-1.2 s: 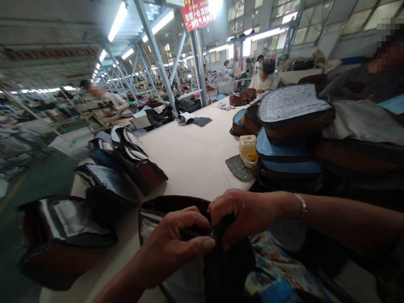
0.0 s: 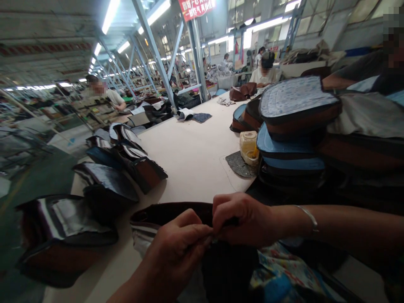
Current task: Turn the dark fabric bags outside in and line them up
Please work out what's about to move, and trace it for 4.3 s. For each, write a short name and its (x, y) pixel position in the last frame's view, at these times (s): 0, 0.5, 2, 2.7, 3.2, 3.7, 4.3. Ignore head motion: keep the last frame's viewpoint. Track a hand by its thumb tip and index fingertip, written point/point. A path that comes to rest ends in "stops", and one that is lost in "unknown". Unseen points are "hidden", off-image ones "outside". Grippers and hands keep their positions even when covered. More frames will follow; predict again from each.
dark bag with teal stripe and grey lining: (199, 252) (195, 261) (205, 273) (210, 269) (210, 269) (211, 265) (218, 269)
left hand: (211, 239)/(216, 251) (218, 246)/(215, 266) (184, 280)/(181, 291) (189, 270)/(184, 286) (193, 269)/(189, 285) (191, 260)/(193, 275) (195, 265)/(184, 297)
right hand: (222, 239)/(218, 238) (229, 255)/(226, 252) outside/(205, 252) (207, 277)/(200, 258) (205, 273)/(205, 254) (208, 256)/(200, 257) (211, 241)/(192, 241)

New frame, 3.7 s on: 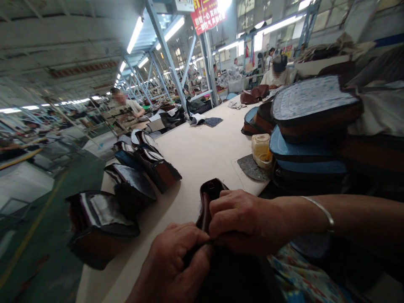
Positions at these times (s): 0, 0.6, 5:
dark bag with blue panel and grey lining: (144, 139) (144, 139) (157, 146)
left hand: (208, 246)/(210, 260) (212, 251)/(203, 276) unknown
right hand: (223, 244)/(217, 244) (226, 228)/(210, 229) (176, 149)/(177, 146)

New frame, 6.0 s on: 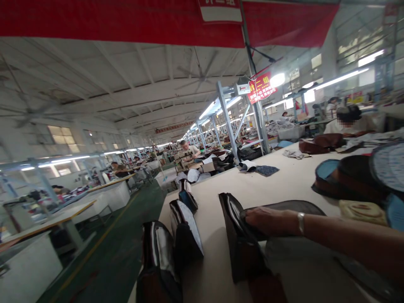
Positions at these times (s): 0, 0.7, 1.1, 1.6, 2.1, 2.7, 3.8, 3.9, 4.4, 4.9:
dark bag with blue panel and grey lining: (290, 231) outside hidden hidden hidden outside hidden outside outside outside
left hand: (279, 288)/(272, 275) outside outside unknown
right hand: (260, 225)/(256, 227) outside unknown

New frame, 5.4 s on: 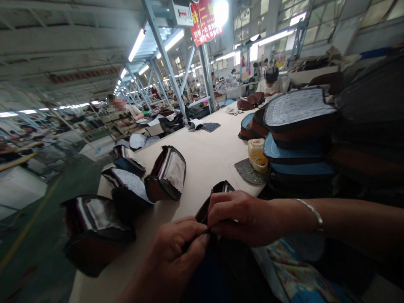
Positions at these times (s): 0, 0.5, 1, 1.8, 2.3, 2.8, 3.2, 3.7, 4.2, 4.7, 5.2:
dark bag with blue panel and grey lining: (224, 252) (224, 259) (227, 256) (231, 253) (231, 252) (200, 253) (215, 243) (209, 228) (212, 232) (201, 263) (201, 257)
left hand: (211, 235)/(212, 254) (212, 237)/(206, 262) (211, 238)/(201, 265) (202, 236)/(191, 259) (206, 237)/(192, 258) (152, 216)/(155, 222) (210, 227)/(209, 215) (240, 208)/(237, 205) (236, 211)/(230, 214) (213, 249)/(212, 248) (213, 248)/(207, 254)
right hand: (216, 232)/(215, 235) (225, 247)/(228, 247) (220, 249)/(228, 245) (217, 249)/(226, 240) (215, 238)/(227, 235) (219, 222)/(219, 212) (217, 216)/(215, 219) (244, 220)/(249, 213) (251, 233)/(238, 210) (226, 263)/(221, 237) (220, 251)/(217, 241)

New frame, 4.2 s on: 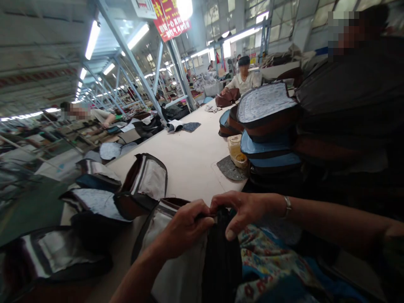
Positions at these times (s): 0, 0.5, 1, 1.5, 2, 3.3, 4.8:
dark bag with blue panel and grey lining: (188, 252) outside (169, 296) (170, 293) outside outside (177, 301)
left hand: (213, 222)/(209, 225) (181, 284)/(183, 280) (184, 280)/(178, 287) (179, 268)/(187, 273) (172, 272)/(173, 302) outside/(168, 301) (161, 293)/(164, 301)
right hand: (229, 245)/(217, 219) (196, 300)/(193, 263) (188, 286)/(189, 269) (186, 273)/(189, 261) (187, 281)/(191, 281) outside/(169, 284) (170, 292)/(165, 269)

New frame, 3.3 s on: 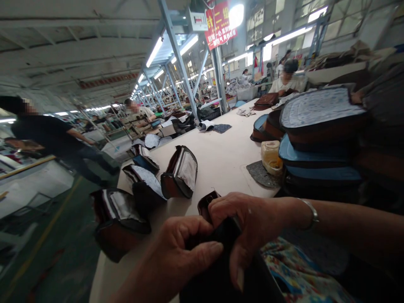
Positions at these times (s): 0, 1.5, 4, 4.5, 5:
dark bag with blue panel and grey lining: (224, 257) (231, 251) (210, 224) (214, 223) (216, 222)
left hand: (223, 246)/(220, 251) (219, 241)/(217, 250) (229, 254)/(229, 253) (218, 250)/(213, 247) (223, 238)/(216, 247)
right hand: (244, 298)/(221, 239) (227, 241)/(219, 226) (229, 247)/(239, 247) (231, 242)/(235, 242) (232, 244)/(244, 241)

